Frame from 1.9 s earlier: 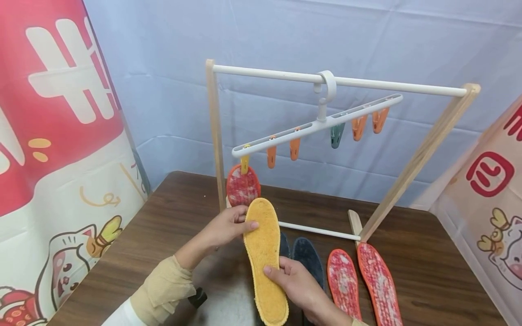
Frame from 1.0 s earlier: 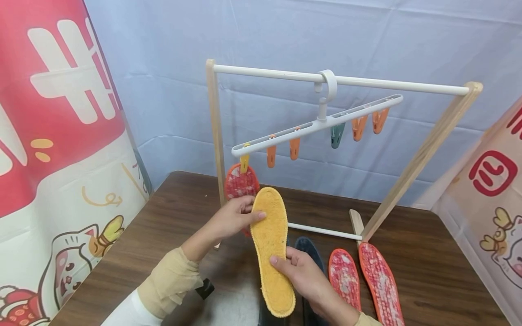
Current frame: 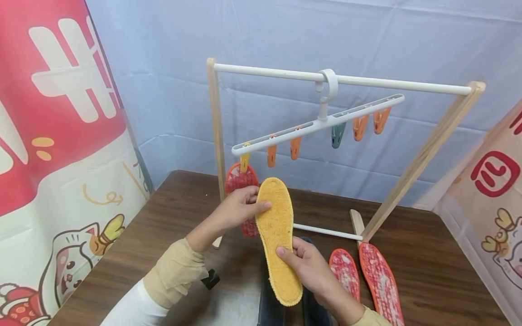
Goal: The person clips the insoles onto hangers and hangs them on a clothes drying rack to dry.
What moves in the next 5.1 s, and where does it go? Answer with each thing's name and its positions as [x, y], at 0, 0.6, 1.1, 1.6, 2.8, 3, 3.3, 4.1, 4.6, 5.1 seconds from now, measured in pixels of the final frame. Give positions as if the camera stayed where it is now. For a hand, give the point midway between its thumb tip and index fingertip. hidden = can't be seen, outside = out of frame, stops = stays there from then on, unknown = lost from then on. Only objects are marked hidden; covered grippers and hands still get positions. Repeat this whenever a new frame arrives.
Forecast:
yellow fleece insole: [278, 240] [279, 235] [280, 233] stops
left hand: [277, 201] [278, 193] [277, 184] [277, 179] [276, 162] [276, 158] [278, 153] [281, 142] stops
right hand: [281, 245] [282, 240] [282, 238] [288, 230] stops

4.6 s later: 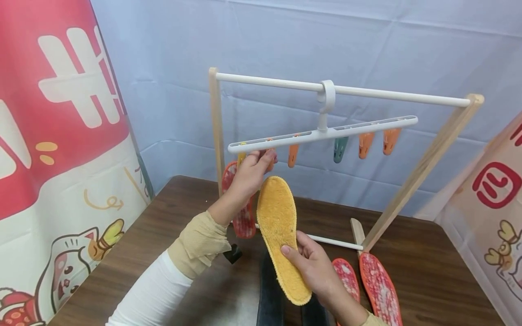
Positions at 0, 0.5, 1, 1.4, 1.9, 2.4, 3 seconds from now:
yellow fleece insole: [281, 239] [281, 239] [281, 239] [279, 238] [278, 235] [276, 232] [275, 229]

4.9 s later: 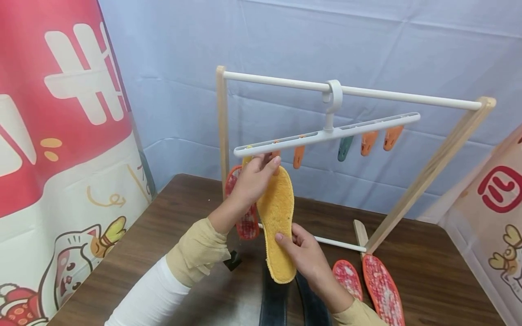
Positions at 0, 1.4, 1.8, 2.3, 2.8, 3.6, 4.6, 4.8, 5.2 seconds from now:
yellow fleece insole: [277, 223] [278, 213] [278, 212] [277, 213] [277, 210] [277, 203] [274, 197] stops
left hand: [285, 152] [280, 160] [278, 164] [278, 171] [273, 177] unknown
right hand: [280, 231] [285, 230] [286, 229] [284, 228] [283, 226] [292, 223] [298, 228] [298, 231] [299, 237]

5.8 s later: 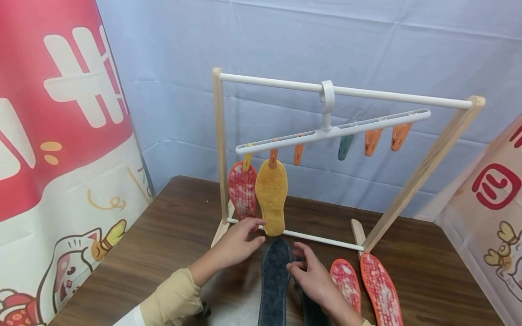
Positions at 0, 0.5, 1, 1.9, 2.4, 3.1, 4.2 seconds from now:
left hand: [272, 229] [272, 239] [275, 249] [277, 248] [277, 251] [278, 250] [276, 257]
right hand: [297, 251] [295, 264] [296, 272] [291, 287] [291, 291] [288, 295] [290, 299]

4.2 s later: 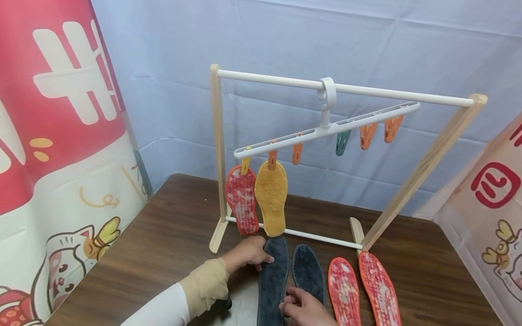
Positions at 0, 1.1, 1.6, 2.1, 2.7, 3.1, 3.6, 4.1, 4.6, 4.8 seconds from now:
dark gray insole: [273, 286] [276, 293] [277, 294] [278, 292] [279, 288] [281, 286] [282, 284] [285, 281] [286, 279] [286, 277]
left hand: [276, 258] [277, 268] [278, 268] [280, 266] [284, 260] [285, 257] [287, 253] [289, 249] [290, 246] [291, 245]
right hand: [291, 298] [289, 312] [289, 315] [287, 315] [287, 313] [288, 310] [289, 305] [291, 302] [292, 299] [293, 297]

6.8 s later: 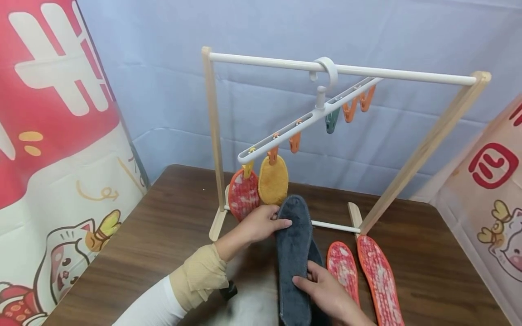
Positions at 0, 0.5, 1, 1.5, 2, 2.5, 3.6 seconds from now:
dark gray insole: [294, 260] [296, 260] [298, 259] [298, 258] [298, 257] [299, 256] [303, 254]
right hand: [299, 272] [301, 269] [302, 269] [302, 268] [302, 267] [303, 266] [308, 261]

